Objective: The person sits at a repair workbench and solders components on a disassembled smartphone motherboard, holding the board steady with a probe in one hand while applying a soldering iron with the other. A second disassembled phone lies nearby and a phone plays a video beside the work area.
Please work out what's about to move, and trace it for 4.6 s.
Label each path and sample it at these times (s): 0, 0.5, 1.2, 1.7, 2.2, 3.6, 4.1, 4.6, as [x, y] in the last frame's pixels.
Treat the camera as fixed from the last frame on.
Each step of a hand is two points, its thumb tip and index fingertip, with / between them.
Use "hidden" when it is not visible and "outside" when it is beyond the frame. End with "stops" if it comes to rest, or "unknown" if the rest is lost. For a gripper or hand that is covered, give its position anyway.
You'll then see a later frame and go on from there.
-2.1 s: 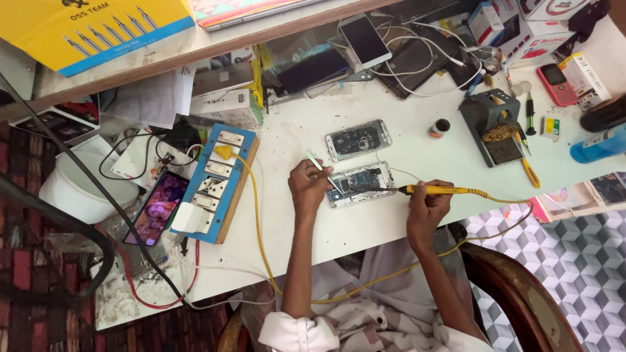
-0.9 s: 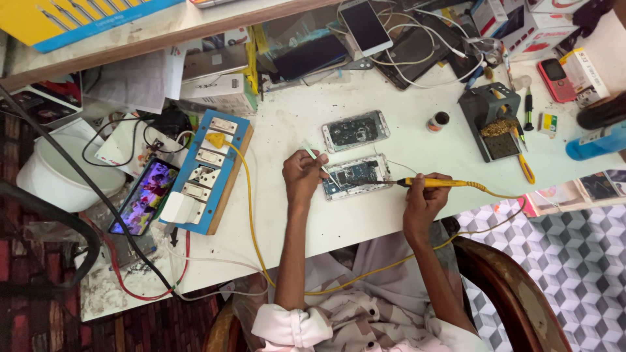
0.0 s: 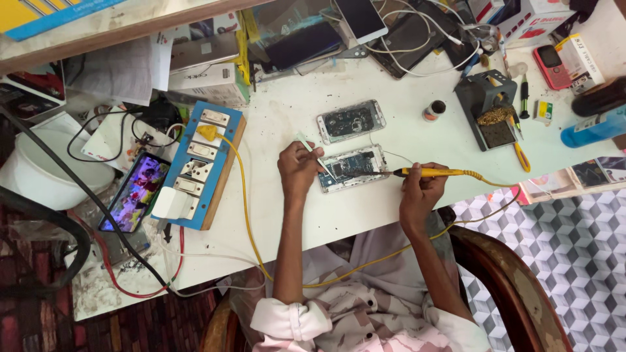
yellow soldering iron: [423, 172] [423, 172] [422, 174] [419, 184] [418, 186] [425, 178] stops
right hand: [416, 165]/[423, 168] [417, 165]/[422, 168] [418, 166]/[421, 170] [415, 177]/[422, 175] [414, 182]/[423, 180] [425, 170]/[432, 171] stops

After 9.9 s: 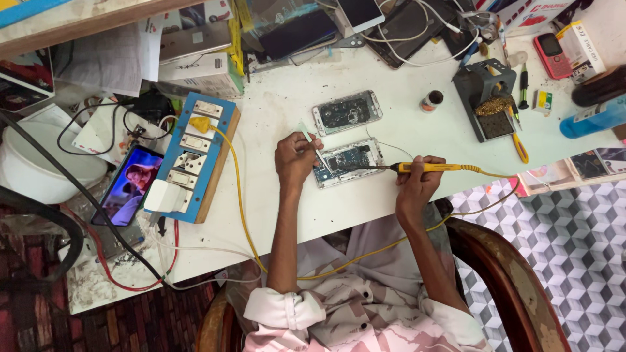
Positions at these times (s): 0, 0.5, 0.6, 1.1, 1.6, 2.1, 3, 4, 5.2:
yellow soldering iron: [419, 167] [420, 166] [421, 165] [419, 163] [417, 164] [418, 165] [544, 95] [492, 80] [420, 173]
thin white probe tool: [316, 151] [317, 150] [317, 149] [317, 150] [315, 151] [315, 151] [305, 155] stops
left hand: [318, 141]/[316, 140] [319, 142]/[317, 140] [319, 142]/[317, 140] [319, 141]/[317, 140] [316, 142]/[316, 141] [318, 142]/[313, 140] [308, 146]/[304, 146] stops
right hand: [420, 156]/[421, 162] [420, 155]/[422, 159] [420, 154]/[422, 159] [417, 152]/[420, 158] [414, 154]/[419, 160] [419, 154]/[420, 158] [550, 85]/[547, 85] [486, 68]/[490, 71] [422, 161]/[420, 166]

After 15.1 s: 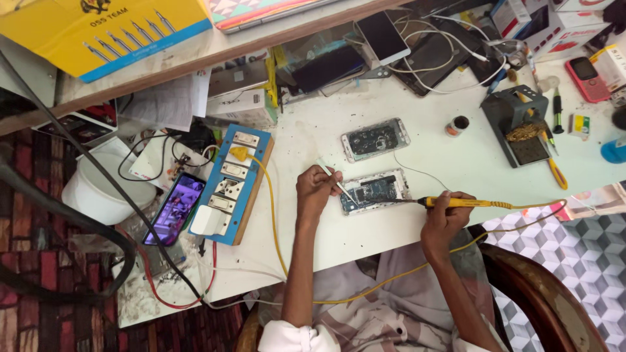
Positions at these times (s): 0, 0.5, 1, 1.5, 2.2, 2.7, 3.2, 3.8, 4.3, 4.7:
thin white probe tool: [337, 184] [334, 182] [335, 182] [339, 183] [338, 182] [340, 180] [340, 176] [324, 186] [324, 187] [328, 189]
left hand: [341, 173]/[335, 175] [338, 174]/[333, 176] [340, 172]/[333, 177] [342, 172]/[336, 173] [340, 173]/[337, 170] [341, 171]/[339, 169] [340, 163]/[339, 163] [321, 174]/[317, 179] [324, 180]/[319, 182] [327, 182]/[324, 183]
right hand: [446, 193]/[447, 196] [442, 192]/[445, 197] [447, 193]/[447, 197] [449, 191]/[450, 194] [440, 190]/[444, 195] [452, 183]/[456, 189] [451, 185]/[456, 189] [454, 183]/[461, 188] [447, 181]/[454, 187] [446, 179]/[450, 185]

